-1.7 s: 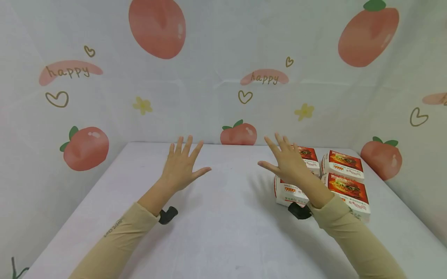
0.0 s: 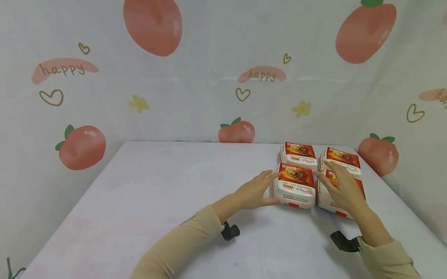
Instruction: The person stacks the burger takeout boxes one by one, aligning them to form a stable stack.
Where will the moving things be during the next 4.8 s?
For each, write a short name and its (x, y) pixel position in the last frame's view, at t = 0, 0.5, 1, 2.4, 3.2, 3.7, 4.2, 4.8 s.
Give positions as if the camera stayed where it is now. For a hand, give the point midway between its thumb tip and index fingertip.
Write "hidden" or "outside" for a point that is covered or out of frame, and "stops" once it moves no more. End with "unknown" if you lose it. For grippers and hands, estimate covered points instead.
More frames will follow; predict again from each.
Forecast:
red and white burger box: (295, 185) (295, 185) (294, 185) (285, 185) (252, 182) (233, 187) (231, 189) (230, 189)
left hand: (280, 189) (288, 191) (291, 193) (280, 190) (247, 190) (226, 195) (222, 198) (217, 195)
right hand: (321, 168) (329, 171) (337, 175) (347, 182) (343, 185) stops

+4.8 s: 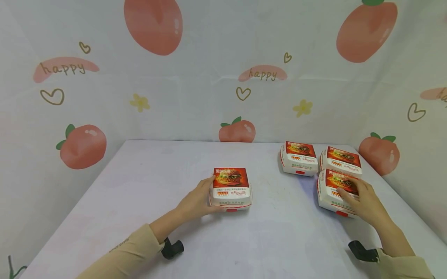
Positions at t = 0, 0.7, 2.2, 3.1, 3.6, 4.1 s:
red and white burger box: (340, 193) (340, 192) (336, 185) (316, 174) (303, 170) (288, 167)
right hand: (345, 185) (345, 184) (338, 183) (316, 173) (304, 169) (289, 167)

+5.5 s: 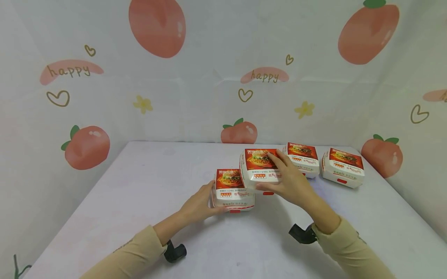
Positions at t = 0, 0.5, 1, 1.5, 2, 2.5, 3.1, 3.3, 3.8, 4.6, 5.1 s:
red and white burger box: (262, 170) (252, 171) (244, 170) (238, 171) stops
left hand: (219, 195) (219, 195) (220, 195) (220, 195) (220, 195) (220, 195) (220, 196) (220, 195) (220, 195) (214, 185) (217, 183)
right hand: (262, 170) (251, 171) (243, 171) (237, 171) (233, 173) (232, 174) (232, 174) (232, 174) (233, 174) (237, 169) (261, 158)

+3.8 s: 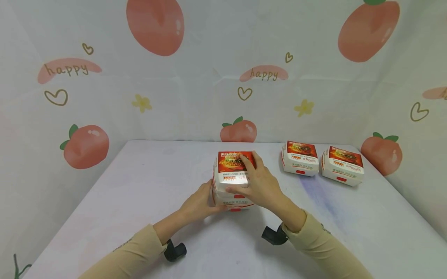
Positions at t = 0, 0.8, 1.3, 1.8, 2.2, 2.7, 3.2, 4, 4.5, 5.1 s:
left hand: (219, 193) (214, 184) (217, 182) unknown
right hand: (232, 172) (236, 168) (261, 157) (283, 155) (294, 154) (307, 156) (327, 161) (352, 167) (353, 168) (353, 171)

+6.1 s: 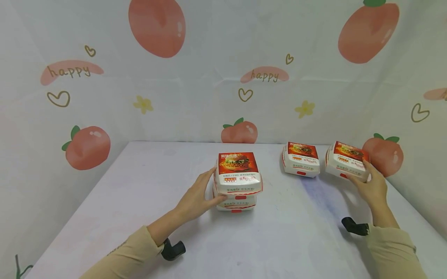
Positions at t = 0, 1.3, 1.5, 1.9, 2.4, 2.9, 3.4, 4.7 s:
red and white burger box: (348, 162) (329, 149) (324, 147) (318, 147) (305, 145) (297, 144) (289, 143) (267, 148)
right hand: (358, 167) (340, 153) (335, 152) (327, 152) (315, 151) (308, 150) (299, 150) (279, 155)

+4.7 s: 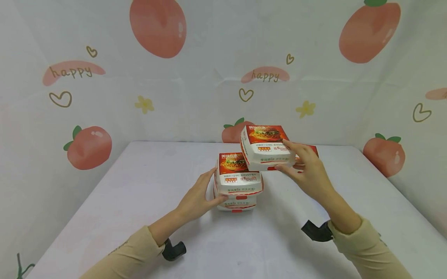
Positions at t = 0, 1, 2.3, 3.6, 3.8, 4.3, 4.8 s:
red and white burger box: (267, 148) (250, 153) (242, 156) stops
right hand: (279, 155) (262, 161) (251, 164) stops

